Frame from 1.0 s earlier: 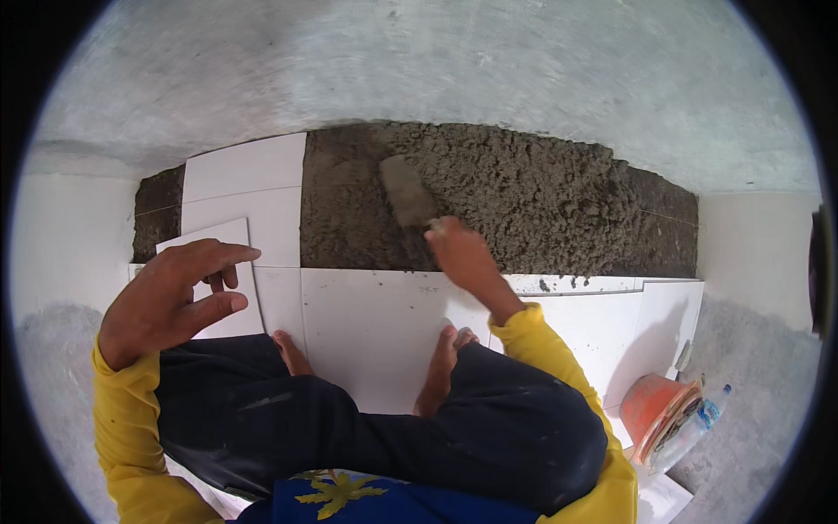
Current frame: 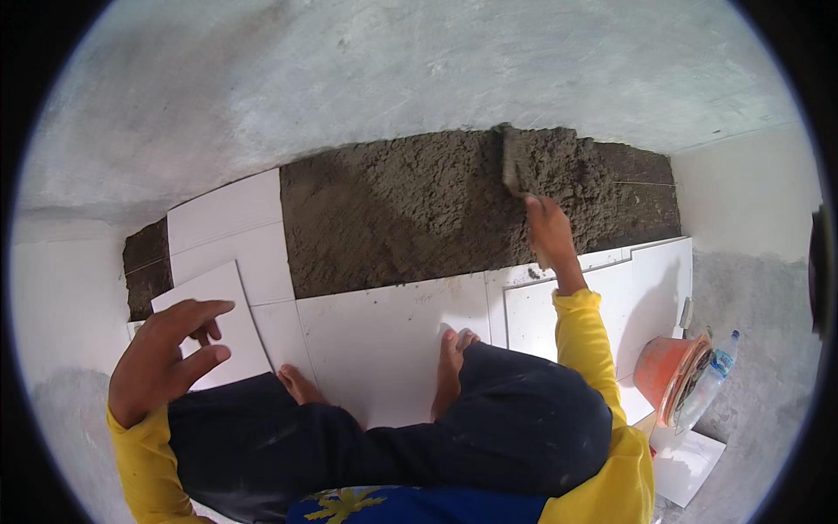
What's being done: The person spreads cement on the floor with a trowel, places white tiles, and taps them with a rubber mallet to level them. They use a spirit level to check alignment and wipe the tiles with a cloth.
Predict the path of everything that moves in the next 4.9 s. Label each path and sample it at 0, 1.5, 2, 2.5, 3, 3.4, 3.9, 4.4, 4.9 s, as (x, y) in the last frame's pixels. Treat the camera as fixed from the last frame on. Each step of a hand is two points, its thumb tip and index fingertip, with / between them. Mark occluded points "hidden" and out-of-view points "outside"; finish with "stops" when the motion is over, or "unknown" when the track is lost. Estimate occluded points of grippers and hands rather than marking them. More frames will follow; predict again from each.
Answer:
metal cement trowel with wooden handle: (519, 173) (598, 226) (643, 213) (635, 197) (615, 193) (579, 192) (496, 198) (494, 212) (566, 186)
left hand: (226, 359)/(228, 310) (231, 338)/(235, 294) (266, 257)/(268, 239) (297, 231)/(294, 217) (299, 223)/(295, 217) (303, 219)/(301, 215) (305, 214)/(304, 210) (249, 234)/(252, 217) (213, 297)/(214, 277)
right hand: (527, 199)/(531, 201) (606, 244)/(588, 250) (633, 239)/(638, 241) (643, 216)/(646, 220) (621, 218)/(626, 222) (586, 220)/(594, 219) (521, 238)/(532, 227) (508, 264)/(518, 253) (576, 226)/(588, 225)

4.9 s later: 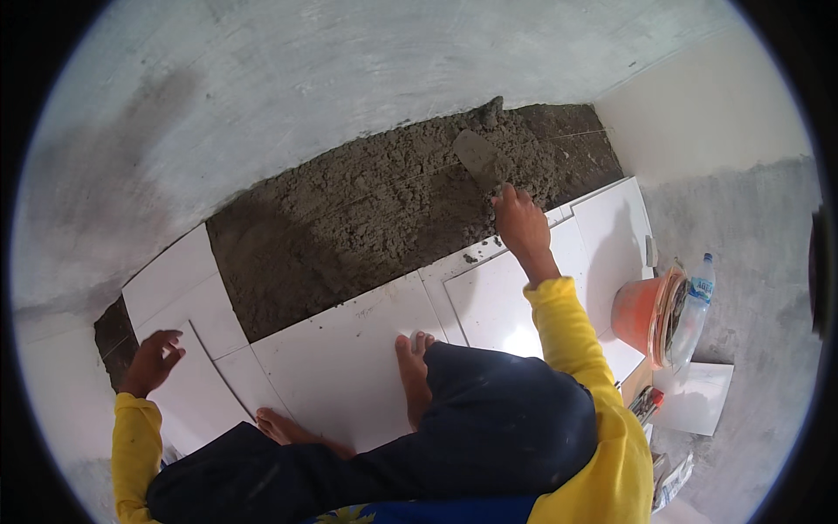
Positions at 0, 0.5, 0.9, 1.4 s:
metal cement trowel with wooden handle: (483, 162) (561, 150) (562, 191) (374, 303)
left hand: (179, 358)/(176, 340) (161, 367)/(158, 351) (161, 359)/(157, 345) (171, 350)/(167, 336)
right hand: (503, 199)/(517, 194) (562, 169)/(571, 173) (561, 223)/(567, 222) (431, 328)/(427, 313)

